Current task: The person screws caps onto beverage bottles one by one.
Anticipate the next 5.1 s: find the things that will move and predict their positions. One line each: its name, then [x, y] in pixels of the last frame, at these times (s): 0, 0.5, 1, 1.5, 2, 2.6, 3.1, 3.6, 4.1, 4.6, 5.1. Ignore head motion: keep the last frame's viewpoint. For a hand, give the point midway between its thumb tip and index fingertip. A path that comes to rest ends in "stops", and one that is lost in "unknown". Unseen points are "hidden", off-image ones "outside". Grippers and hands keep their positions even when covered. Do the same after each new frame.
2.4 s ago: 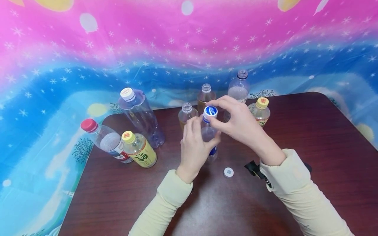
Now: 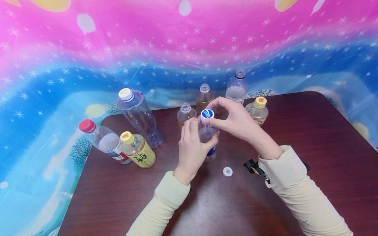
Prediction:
clear Pepsi bottle with blue label: [208, 137] [208, 137] [208, 138] [208, 137] [208, 138] [208, 138] [209, 138] [202, 138] [170, 132] [166, 127] [165, 127]
blue and white Pepsi cap: [207, 115] [207, 115] [207, 115] [207, 115] [207, 115] [208, 116] [207, 115] [198, 116] [160, 110] [156, 106] [155, 104]
left hand: [212, 127] [212, 127] [212, 127] [212, 127] [212, 127] [213, 127] [213, 127] [203, 126] [167, 119] [162, 113] [162, 112]
right hand: [208, 116] [207, 115] [206, 114] [208, 116] [207, 115] [205, 116] [207, 116] [213, 115] [241, 129] [261, 141] [267, 154]

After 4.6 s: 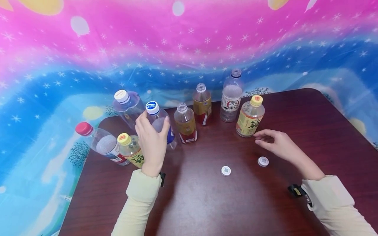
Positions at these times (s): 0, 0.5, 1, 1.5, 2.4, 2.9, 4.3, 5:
small bottle with gold and red label: [185, 123] [185, 123] [185, 123] [185, 123] [185, 120] [190, 126] [206, 141] [204, 141]
white cap with QR code: [263, 161] [263, 161] [263, 161] [263, 160] [264, 159] [265, 151] [215, 121] [204, 122]
left hand: [158, 114] [158, 113] [158, 116] [185, 123] [187, 119] [190, 121] [207, 136] [207, 136]
right hand: [258, 139] [264, 152] [264, 157] [263, 160] [265, 161] [266, 152] [215, 121] [204, 122]

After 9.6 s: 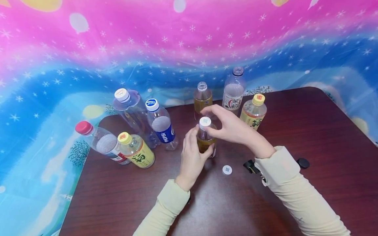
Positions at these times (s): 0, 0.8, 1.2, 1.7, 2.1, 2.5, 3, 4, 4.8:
small bottle with gold and red label: [206, 140] [206, 140] [206, 140] [206, 139] [205, 140] [206, 139] [206, 139] [206, 139] [192, 117]
white cap with QR code: [205, 121] [205, 121] [205, 122] [205, 121] [205, 121] [205, 121] [205, 121] [205, 121] [189, 102]
left hand: [208, 136] [207, 136] [207, 136] [207, 136] [207, 136] [207, 135] [207, 136] [207, 136] [192, 113]
right hand: [206, 121] [206, 123] [205, 122] [206, 123] [205, 122] [206, 122] [205, 121] [206, 123] [230, 150]

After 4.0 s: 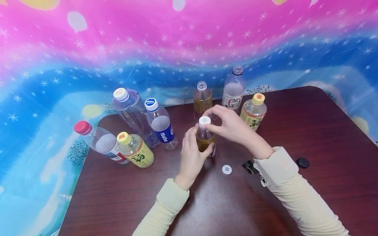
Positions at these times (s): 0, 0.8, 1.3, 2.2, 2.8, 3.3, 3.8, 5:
small bottle with gold and red label: [206, 138] [192, 116] [185, 111] [181, 110] stops
white cap with QR code: [204, 121] [188, 101] [181, 94] [177, 93] stops
small bottle with gold and red label: [203, 102] [203, 102] [203, 102] [203, 102] [204, 101] [205, 101] [208, 106] [210, 136]
white cap with QR code: [227, 169] [227, 169] [227, 169] [227, 170] [228, 170] [227, 169] [235, 155] [228, 120]
left hand: [207, 135] [191, 113] [185, 105] [198, 105] [204, 91] [204, 94] [209, 98] [214, 129]
right hand: [206, 122] [230, 150] [230, 170] [228, 173] [229, 173] [229, 171] [236, 156] [229, 121]

